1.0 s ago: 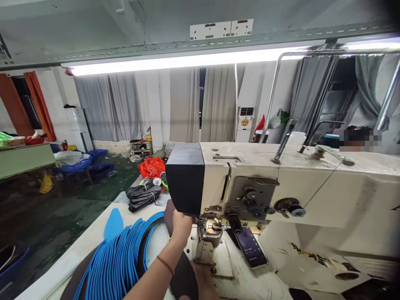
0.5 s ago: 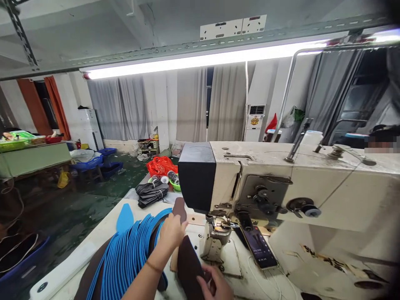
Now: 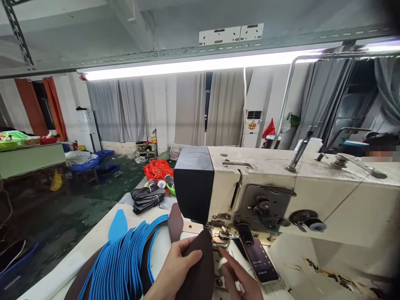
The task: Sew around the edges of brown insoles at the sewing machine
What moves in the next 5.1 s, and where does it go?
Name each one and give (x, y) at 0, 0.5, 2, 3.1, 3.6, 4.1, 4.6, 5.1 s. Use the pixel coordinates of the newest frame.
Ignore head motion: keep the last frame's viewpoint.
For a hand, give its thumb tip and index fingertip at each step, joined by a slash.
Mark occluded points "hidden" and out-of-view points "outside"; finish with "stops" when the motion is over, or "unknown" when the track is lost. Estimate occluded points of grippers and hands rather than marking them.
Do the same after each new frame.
brown insole: (199, 268) (204, 264) (202, 252) (195, 230) (187, 244) (189, 256) (208, 269) (206, 256)
left hand: (205, 250)/(205, 240) (209, 249)/(209, 238) (207, 236)/(202, 225) (205, 236)/(197, 229) (206, 243)/(202, 250) (209, 242)/(208, 239) (215, 254)/(206, 243) (215, 264)/(207, 242)
right hand: (222, 265)/(218, 246) (224, 256)/(213, 237) (226, 247)/(215, 237) stops

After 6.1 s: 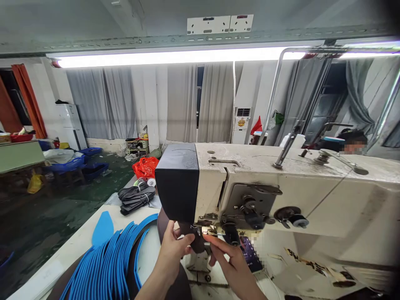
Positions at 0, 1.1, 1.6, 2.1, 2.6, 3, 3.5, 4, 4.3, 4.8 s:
brown insole: (186, 232) (163, 214) (162, 226) stops
brown insole: (181, 287) (181, 287) (174, 297) (172, 297) outside outside (172, 299) (189, 273) (191, 262) (189, 253)
left hand: (196, 232)/(186, 219) (167, 212)/(164, 209) (178, 294)/(165, 266) (170, 277)/(168, 257) (177, 288)/(178, 266) (181, 282)/(184, 277) (184, 271)/(183, 266) (191, 250)/(188, 252) (193, 242)/(190, 243) (191, 242)/(189, 242)
right hand: (211, 243)/(202, 234) (212, 244)/(203, 235) (212, 244)/(202, 234) (201, 274)/(190, 262) (198, 268)/(195, 274) (216, 271)/(211, 272) outside/(186, 299) unknown

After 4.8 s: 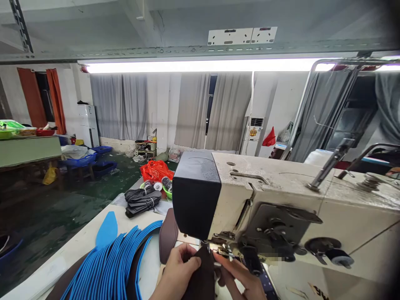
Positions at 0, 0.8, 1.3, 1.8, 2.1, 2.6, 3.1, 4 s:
brown insole: (202, 275) (198, 275) (194, 271) (197, 276) (198, 275) (204, 271) (200, 254) (183, 266)
left hand: (199, 258)/(196, 258) (202, 294)/(200, 268) (205, 272)/(203, 247) (198, 299)/(204, 272) (203, 288)/(204, 266) (210, 282)/(204, 253) (203, 263)/(203, 245) (198, 249)/(195, 245)

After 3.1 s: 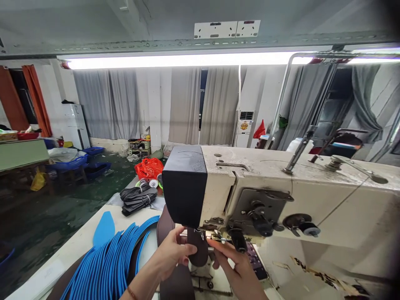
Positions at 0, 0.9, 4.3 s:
brown insole: (193, 241) (176, 249) (195, 255)
left hand: (198, 249)/(197, 233) (192, 237)/(190, 234) (199, 283)/(199, 270)

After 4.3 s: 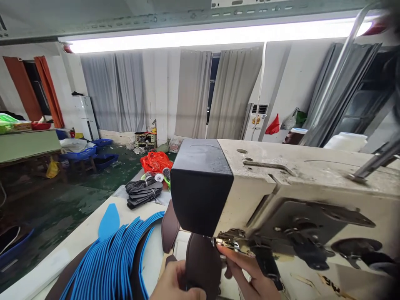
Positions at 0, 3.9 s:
brown insole: (203, 263) (206, 253)
left hand: (209, 299)/(208, 280) (210, 255)/(211, 244)
right hand: (231, 264)/(221, 248) (236, 271)/(218, 255)

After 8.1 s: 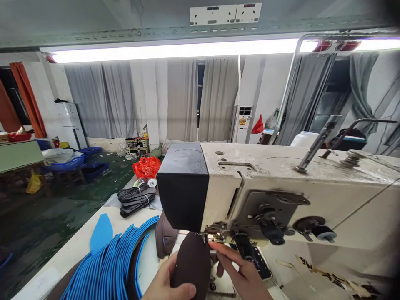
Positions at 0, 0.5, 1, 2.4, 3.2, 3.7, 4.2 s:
brown insole: (193, 266) (194, 260) (201, 260) (171, 264) (197, 268) (191, 256) (190, 242)
left hand: (196, 288)/(200, 257) (201, 259)/(196, 238) (204, 276)/(198, 245) (200, 242)/(197, 238) (203, 293)/(191, 259) (195, 266)/(192, 248) (203, 249)/(193, 240)

